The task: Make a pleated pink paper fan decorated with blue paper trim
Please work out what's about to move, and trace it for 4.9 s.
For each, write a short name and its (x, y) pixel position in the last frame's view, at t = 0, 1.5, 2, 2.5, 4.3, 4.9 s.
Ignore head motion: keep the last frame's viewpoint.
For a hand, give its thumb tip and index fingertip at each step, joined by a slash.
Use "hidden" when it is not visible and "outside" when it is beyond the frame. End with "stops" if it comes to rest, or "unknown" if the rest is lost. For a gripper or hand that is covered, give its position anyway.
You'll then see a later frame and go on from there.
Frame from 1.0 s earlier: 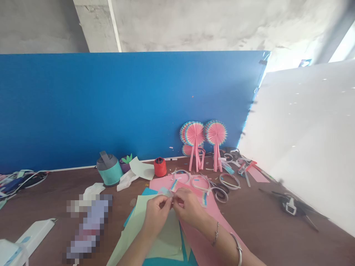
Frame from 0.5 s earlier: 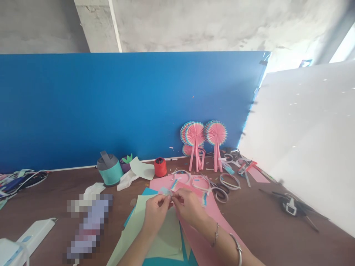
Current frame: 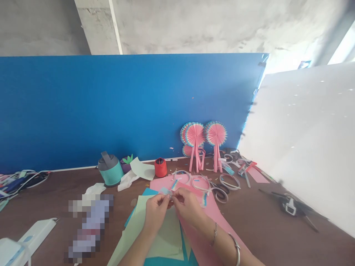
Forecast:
left hand: (171, 195)/(172, 205) (171, 196)/(172, 206) (171, 196)/(172, 207) (170, 194)/(173, 203) (139, 184)/(139, 183) (139, 184)/(139, 182)
right hand: (175, 199)/(173, 202) (174, 199)/(173, 204) (175, 200)/(173, 203) (175, 195)/(175, 200) (193, 176)/(189, 168) unknown

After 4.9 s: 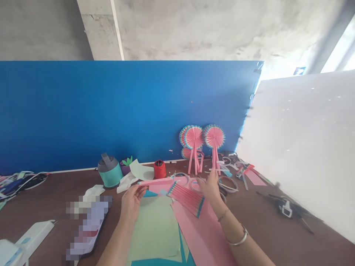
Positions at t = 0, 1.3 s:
left hand: (139, 185)/(139, 184) (164, 193)/(164, 191)

